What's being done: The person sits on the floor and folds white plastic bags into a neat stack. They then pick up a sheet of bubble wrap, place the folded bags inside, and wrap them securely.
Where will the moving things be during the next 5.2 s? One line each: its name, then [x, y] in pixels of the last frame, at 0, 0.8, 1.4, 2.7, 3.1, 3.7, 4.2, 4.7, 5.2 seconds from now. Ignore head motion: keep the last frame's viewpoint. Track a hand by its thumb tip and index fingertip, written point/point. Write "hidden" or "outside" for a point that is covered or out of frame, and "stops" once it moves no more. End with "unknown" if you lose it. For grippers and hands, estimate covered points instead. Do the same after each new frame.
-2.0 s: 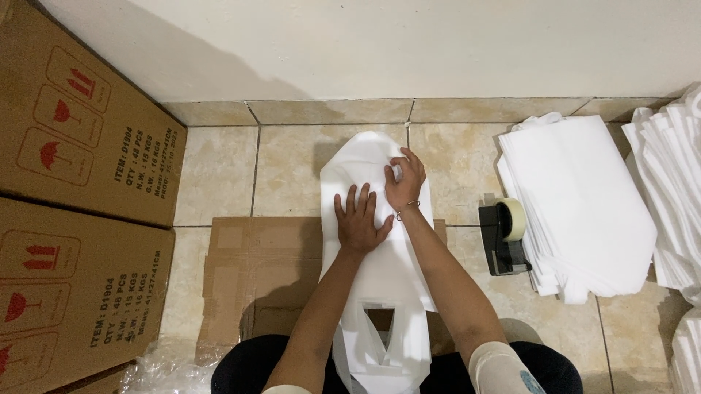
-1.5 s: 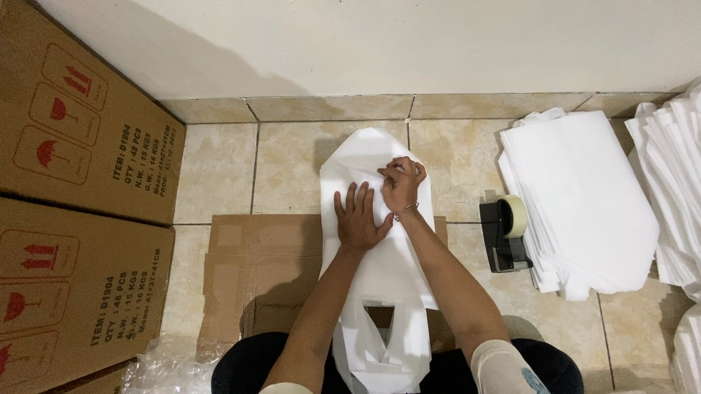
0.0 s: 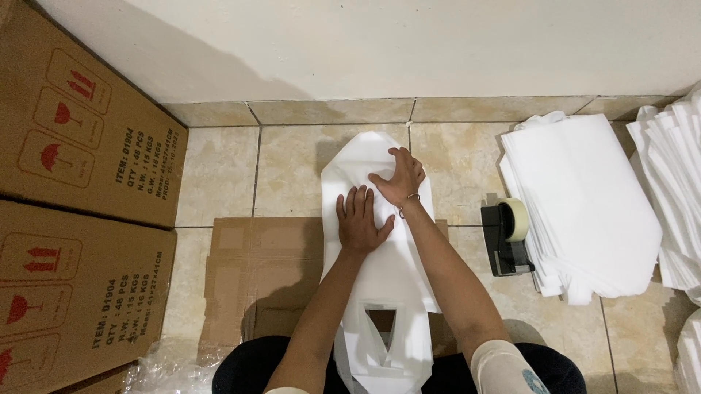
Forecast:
right hand: [368, 178]/[389, 152] [385, 162]/[383, 170] [371, 183]/[385, 155] [371, 181]/[387, 148] [370, 184]/[390, 144] [373, 182]/[382, 162] [380, 190]/[374, 188] [389, 172]/[391, 157] [388, 175]/[381, 174]

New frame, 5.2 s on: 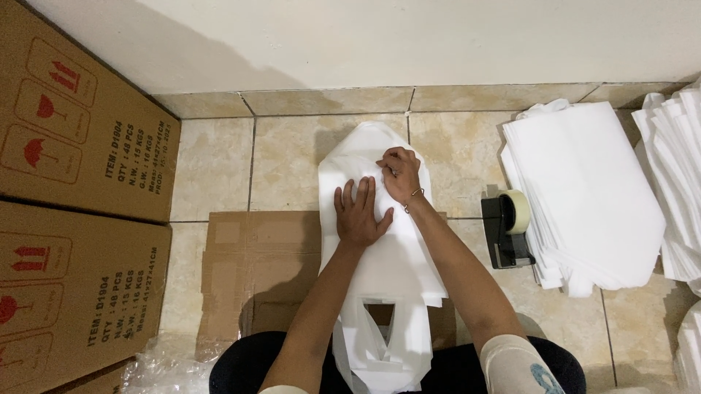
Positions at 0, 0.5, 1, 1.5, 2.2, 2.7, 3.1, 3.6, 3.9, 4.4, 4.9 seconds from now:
right hand: [385, 168]/[378, 167] [374, 174]/[380, 164] [385, 170]/[388, 149] [381, 170]/[378, 166] [384, 163]/[383, 157] [382, 164]/[389, 139] [380, 166]/[381, 162] [381, 176]/[379, 175] [375, 164]/[381, 158] [376, 166]/[390, 145] [381, 164]/[383, 159]

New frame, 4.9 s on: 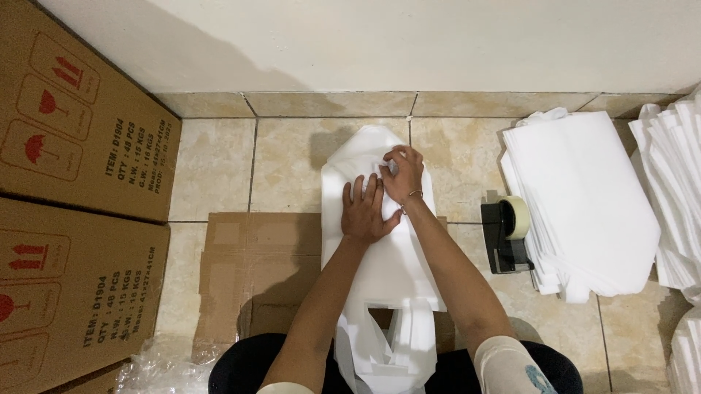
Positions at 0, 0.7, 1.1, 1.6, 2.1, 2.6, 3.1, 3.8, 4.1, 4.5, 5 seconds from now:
right hand: [382, 168]/[384, 163] [381, 174]/[380, 167] [376, 168]/[383, 160] [376, 168]/[384, 161] [380, 161]/[393, 143] [381, 160]/[386, 156] [385, 173]/[376, 171] [385, 163]/[389, 156] [387, 164]/[394, 148] [383, 165]/[383, 160] [383, 175]/[378, 173]

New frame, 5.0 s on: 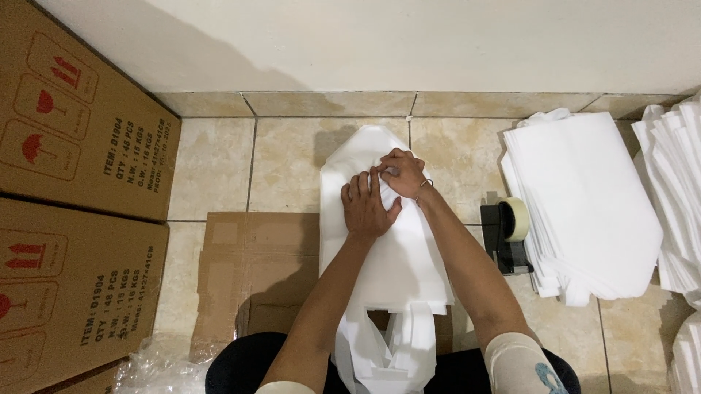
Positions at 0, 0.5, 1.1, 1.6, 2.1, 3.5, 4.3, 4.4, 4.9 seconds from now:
right hand: [383, 175]/[377, 173] [385, 162]/[388, 158] [385, 158]/[387, 155] [389, 169]/[379, 166] [384, 160]/[386, 156] [379, 157]/[392, 156] [382, 153]/[393, 144] [381, 153]/[395, 145] [383, 159]/[392, 146]

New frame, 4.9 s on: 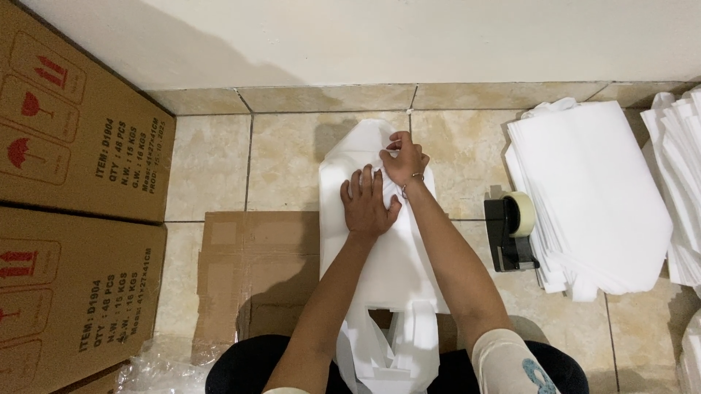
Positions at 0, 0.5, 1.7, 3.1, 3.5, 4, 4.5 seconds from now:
right hand: [383, 154]/[391, 141] [378, 151]/[385, 140] [386, 146]/[386, 148] [388, 156]/[376, 154] [386, 160]/[380, 164] [382, 150]/[385, 150] [382, 151]/[392, 142]

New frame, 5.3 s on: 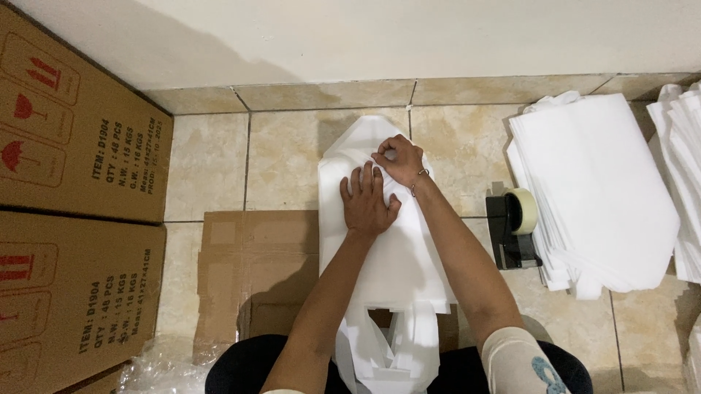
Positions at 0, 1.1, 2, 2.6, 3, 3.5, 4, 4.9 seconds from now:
left hand: [392, 196]/[377, 171] [393, 195]/[379, 170] [396, 187]/[373, 156] [392, 186]/[376, 159] [392, 187]/[377, 160] [391, 188]/[377, 163] [391, 185]/[378, 159] [394, 181]/[360, 152]
right hand: [373, 158]/[379, 155] [379, 146]/[392, 137] [379, 154]/[376, 156] [391, 143]/[401, 128] [391, 149]/[389, 145] [387, 159]/[382, 160] [369, 150]/[376, 138] [390, 238]/[400, 205]

